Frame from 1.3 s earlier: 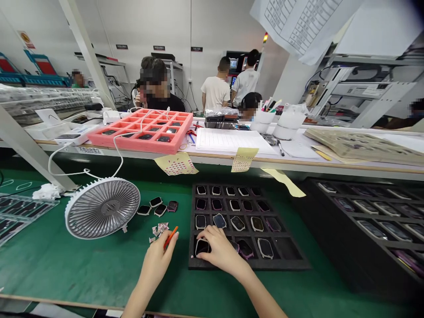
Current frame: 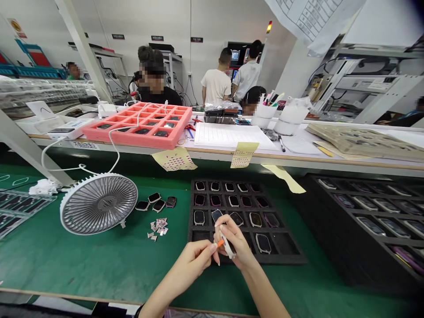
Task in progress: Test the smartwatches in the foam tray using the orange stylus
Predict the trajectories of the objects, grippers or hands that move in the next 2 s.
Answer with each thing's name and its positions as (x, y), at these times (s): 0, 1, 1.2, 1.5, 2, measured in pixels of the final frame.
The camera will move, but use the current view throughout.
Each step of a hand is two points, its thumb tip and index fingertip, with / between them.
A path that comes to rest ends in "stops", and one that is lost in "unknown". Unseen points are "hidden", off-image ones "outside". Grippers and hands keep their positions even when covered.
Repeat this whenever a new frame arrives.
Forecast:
orange stylus: (219, 244) (207, 233) (202, 234) (202, 232) (162, 228)
silver smartwatch: (227, 245) (216, 245) (212, 247) (209, 243) (200, 240)
left hand: (218, 244)/(218, 265) (212, 235)/(207, 252) (210, 234)/(202, 248) (201, 233)/(195, 248) (170, 226)/(165, 239)
right hand: (219, 227)/(216, 227) (214, 225)/(209, 211) (209, 228)/(202, 214) (210, 224)/(203, 213) (201, 228)/(194, 215)

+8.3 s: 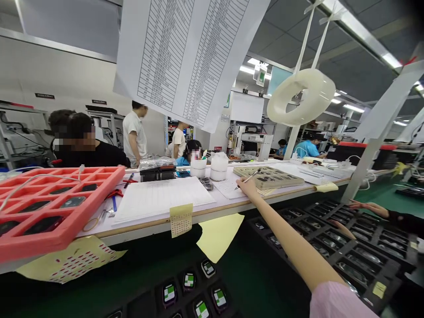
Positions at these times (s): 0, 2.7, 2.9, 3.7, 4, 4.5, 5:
orange stylus: hidden hidden hidden outside outside (176, 295) (174, 284)
yellow pen: (250, 178) hidden hidden (249, 196) stops
right hand: (237, 182)/(240, 186) (233, 187)/(229, 184) (235, 196)/(234, 189) (218, 309)/(216, 281) outside (168, 305)/(170, 313) (172, 293)/(169, 291)

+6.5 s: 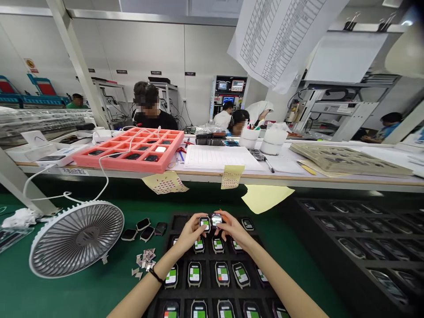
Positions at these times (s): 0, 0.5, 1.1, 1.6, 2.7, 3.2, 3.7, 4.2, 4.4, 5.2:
silver smartwatch: (205, 224) (202, 226) (202, 227) (201, 227) (200, 225) (200, 225) (200, 224) (201, 233) (201, 234) (202, 229)
purple smartwatch: (217, 220) (215, 225) (216, 227) (214, 226) (215, 226) (214, 225) (215, 225) (219, 230) stops
left hand: (208, 223)/(207, 216) (206, 224)/(206, 219) (202, 222)/(204, 218) (202, 222)/(204, 219) (206, 228)/(203, 218) (203, 225)/(203, 218) (204, 228)/(202, 217) (203, 224)/(205, 226) (203, 223)/(205, 226) (202, 223)/(205, 221)
right hand: (216, 222)/(215, 214) (217, 222)/(213, 216) (219, 221)/(214, 219) (216, 224)/(213, 218) (218, 222)/(214, 218) (214, 228)/(212, 217) (214, 228)/(213, 218) (217, 222)/(215, 223) stops

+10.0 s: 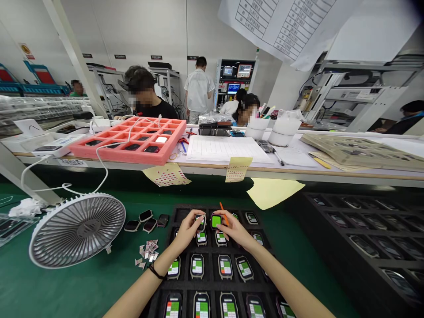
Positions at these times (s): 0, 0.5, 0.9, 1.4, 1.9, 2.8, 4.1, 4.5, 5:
orange stylus: (225, 216) (225, 216) (224, 216) (219, 220) (219, 223) (235, 210) (238, 215) (237, 216) (236, 219)
silver smartwatch: (199, 223) (204, 220) (206, 223) (208, 231) (210, 234) (207, 229) stops
left hand: (203, 217)/(205, 216) (208, 228)/(207, 210) (210, 230)/(210, 214) (210, 237)/(215, 221) (212, 240)/(218, 222) (212, 235)/(213, 218) stops
right hand: (216, 224)/(213, 214) (216, 224)/(213, 214) (217, 220)/(212, 214) (213, 230)/(208, 216) (216, 235)/(211, 223) (231, 207)/(221, 211) (234, 211)/(225, 219) (233, 211)/(225, 222) (231, 215)/(221, 226)

